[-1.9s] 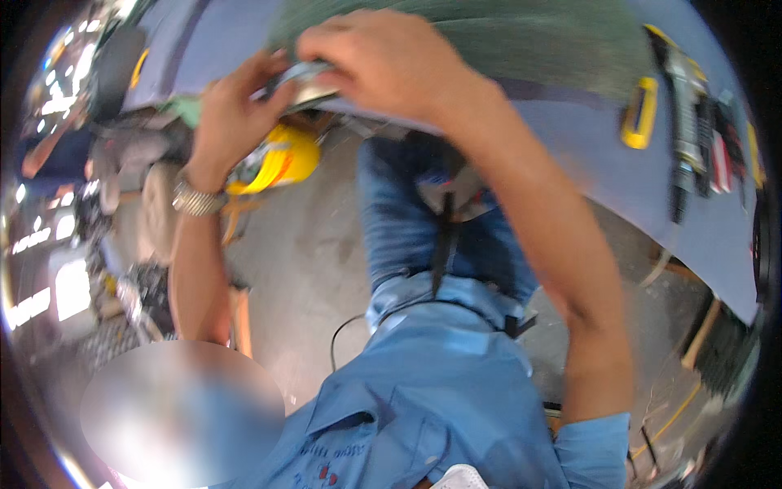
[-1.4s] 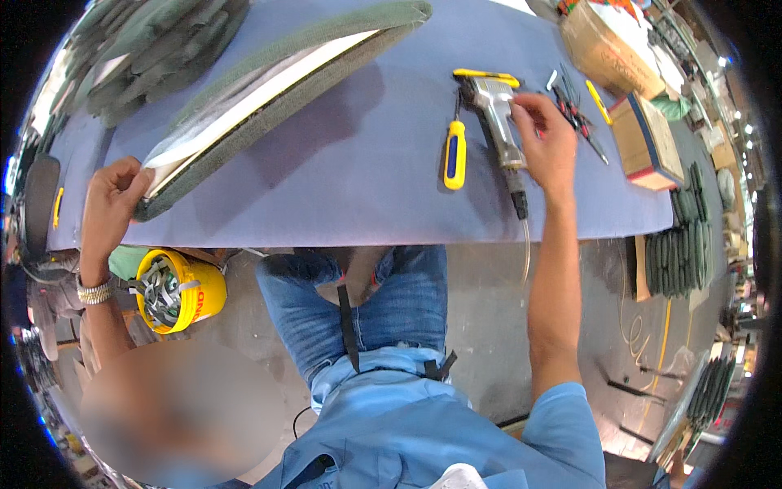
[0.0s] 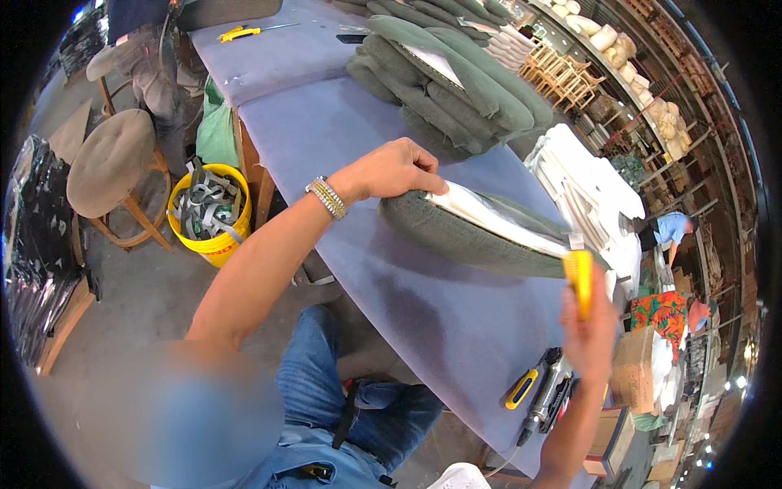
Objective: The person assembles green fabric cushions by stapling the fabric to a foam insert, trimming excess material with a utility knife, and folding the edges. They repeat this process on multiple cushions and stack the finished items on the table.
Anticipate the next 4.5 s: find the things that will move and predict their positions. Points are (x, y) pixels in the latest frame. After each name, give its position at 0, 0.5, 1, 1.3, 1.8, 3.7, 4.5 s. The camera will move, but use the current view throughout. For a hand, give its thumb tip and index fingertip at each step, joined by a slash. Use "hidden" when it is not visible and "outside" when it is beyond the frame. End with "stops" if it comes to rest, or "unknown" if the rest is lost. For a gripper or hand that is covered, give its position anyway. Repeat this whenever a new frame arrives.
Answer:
green fabric cushion with foam insert: (489, 232) (501, 240) (494, 239) (495, 239) (498, 240) (500, 252) (468, 304)
yellow utility knife: (580, 281) (477, 261) (463, 260) (459, 257) (459, 257) (464, 266) (580, 374)
left hand: (443, 189)/(416, 194) (441, 206)/(421, 206) (441, 207)/(421, 210) (441, 207)/(420, 209) (440, 207)/(422, 208) (441, 216)/(419, 217) (370, 301)/(379, 275)
right hand: (567, 293)/(585, 260) (473, 278)/(491, 261) (469, 278)/(479, 255) (467, 276)/(477, 255) (469, 276)/(477, 252) (483, 283)/(486, 266) (569, 366)/(582, 358)

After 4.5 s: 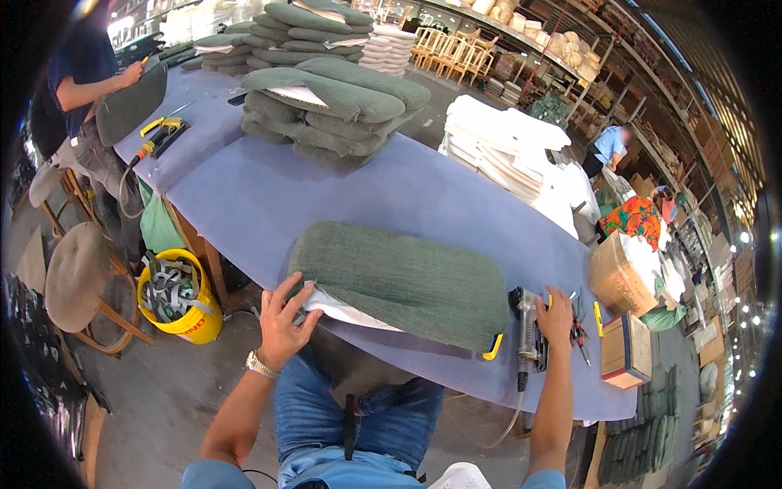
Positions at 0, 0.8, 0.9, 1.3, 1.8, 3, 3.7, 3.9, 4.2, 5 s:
green fabric cushion with foam insert: (397, 281) (394, 283) (397, 284) (418, 298) (409, 293) (399, 294) (398, 284) (396, 284) (407, 295) (437, 241)
yellow utility knife: (550, 302) (553, 325) stops
left hand: (315, 312)/(310, 286) (301, 303)/(296, 286) (301, 301)/(295, 287) (302, 294)/(291, 279) (299, 299)/(294, 287) (294, 295)/(289, 282) (296, 304)/(297, 261) (305, 312)/(312, 269) (361, 325)/(358, 277) (349, 274)/(333, 242)
right hand: (537, 300)/(547, 288) (324, 300)/(319, 286) (323, 295)/(320, 283) (312, 288)/(323, 287) (305, 280)/(306, 277) (306, 286)/(302, 276) (321, 298)/(312, 273) (350, 311)/(333, 296) (390, 302)/(382, 276) (358, 228)/(357, 224)

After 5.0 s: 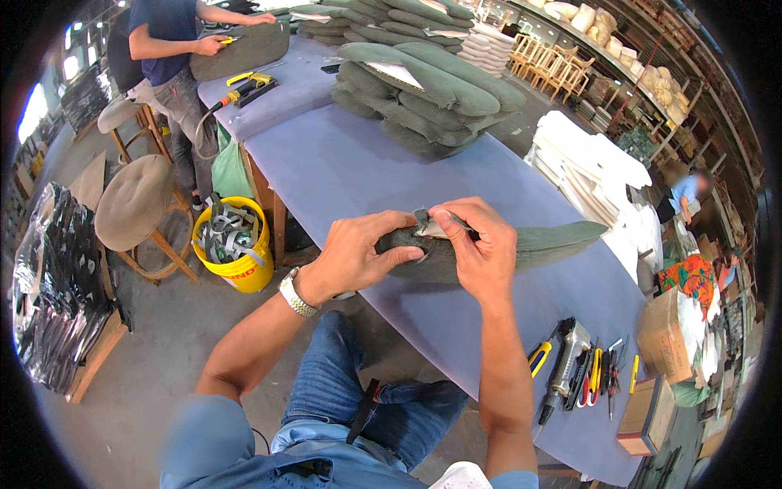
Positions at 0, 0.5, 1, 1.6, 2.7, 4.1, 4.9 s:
green fabric cushion with foam insert: (513, 248) (495, 229) (493, 230) (487, 260) (493, 256) (468, 303) (462, 301)
left hand: (418, 259)/(409, 224) (411, 263)/(410, 228) (405, 280)/(404, 250) (403, 315)/(411, 271) (398, 307)/(414, 274) (345, 260)/(360, 237) (461, 295)/(468, 254)
right hand: (438, 214)/(438, 210) (420, 251)/(427, 245) (413, 263)/(430, 259) (414, 314)/(437, 311) (410, 305)/(432, 310) (559, 346)/(565, 339) (557, 353)/(553, 340)

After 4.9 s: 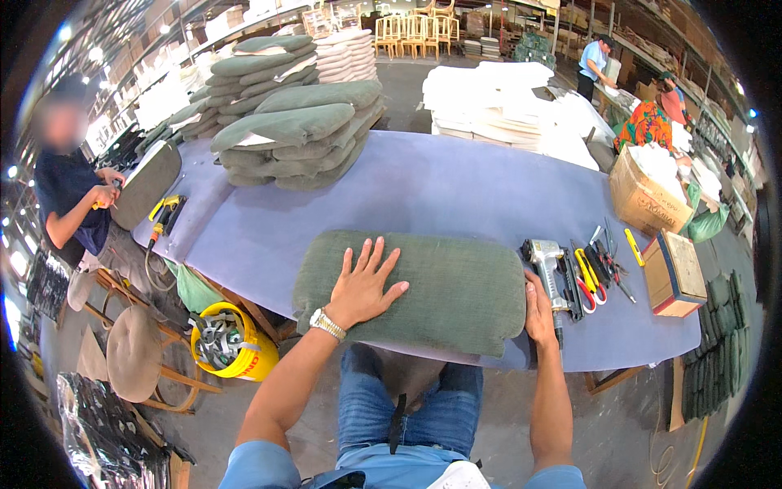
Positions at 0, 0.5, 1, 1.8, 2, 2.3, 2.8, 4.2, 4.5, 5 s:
green fabric cushion with foam insert: (413, 291) (417, 302) (405, 306) (429, 303) (424, 304) (458, 239) (428, 209) (444, 233) (451, 262) (446, 262)
left hand: (406, 287)/(394, 250) (381, 308)/(380, 282) (378, 296)/(370, 272) (323, 272)/(311, 275) (323, 272)/(313, 278) (362, 199)/(355, 201) (414, 200)/(419, 205) (422, 254)/(426, 249) (379, 283)/(380, 284) (370, 262)/(379, 276)
right hand: (532, 284)/(525, 273) (513, 330)/(519, 305) (501, 335)/(501, 318) (521, 282)/(520, 288) (513, 288)/(507, 298) (555, 259)/(571, 255) (385, 286)/(429, 239) (467, 184)/(502, 169) (495, 246)/(530, 241) (462, 291)/(470, 297)

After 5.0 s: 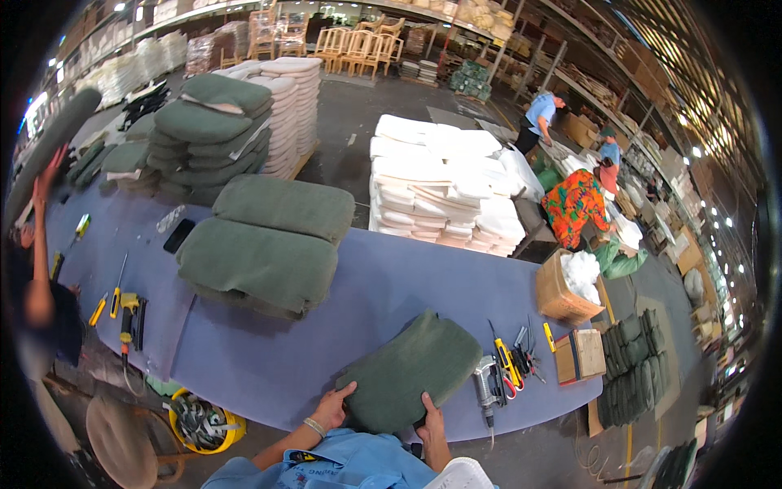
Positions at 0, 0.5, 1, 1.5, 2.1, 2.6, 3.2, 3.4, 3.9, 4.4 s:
green fabric cushion with foam insert: (409, 373) (429, 337) (423, 366) (441, 373) (436, 353) (430, 367) stops
left hand: (356, 384)/(356, 383) (359, 389)/(363, 375) (327, 390)/(330, 360) (356, 396)/(360, 364) (415, 464)/(454, 445) outside outside outside outside outside
right hand: (424, 395)/(425, 390) (437, 389)/(446, 369) (539, 360)/(523, 337) (546, 343)/(522, 334) (513, 318)/(486, 321) (513, 329)/(485, 330) (517, 342)/(489, 339) (515, 342)/(487, 339) (512, 340)/(486, 337) (510, 338)/(483, 334)

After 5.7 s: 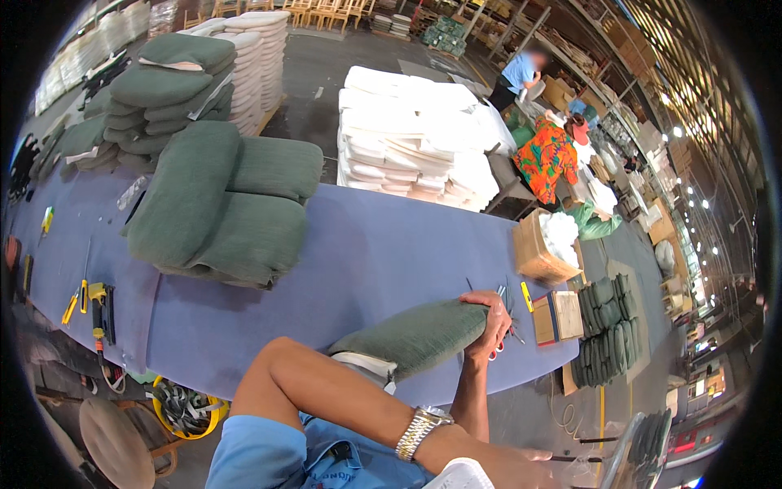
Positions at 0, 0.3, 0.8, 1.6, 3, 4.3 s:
green fabric cushion with foam insert: (412, 340) (412, 336) (435, 312) (279, 332) (294, 148) (267, 193)
left hand: outside outside (452, 362)/(475, 306) (231, 356)/(215, 318) (267, 363)/(276, 368) (264, 364)/(273, 374)
right hand: (496, 305)/(468, 298) (497, 302)/(467, 297) (482, 292)/(453, 288) (361, 351)/(360, 323) (316, 185)/(319, 183) (359, 357)/(359, 367)

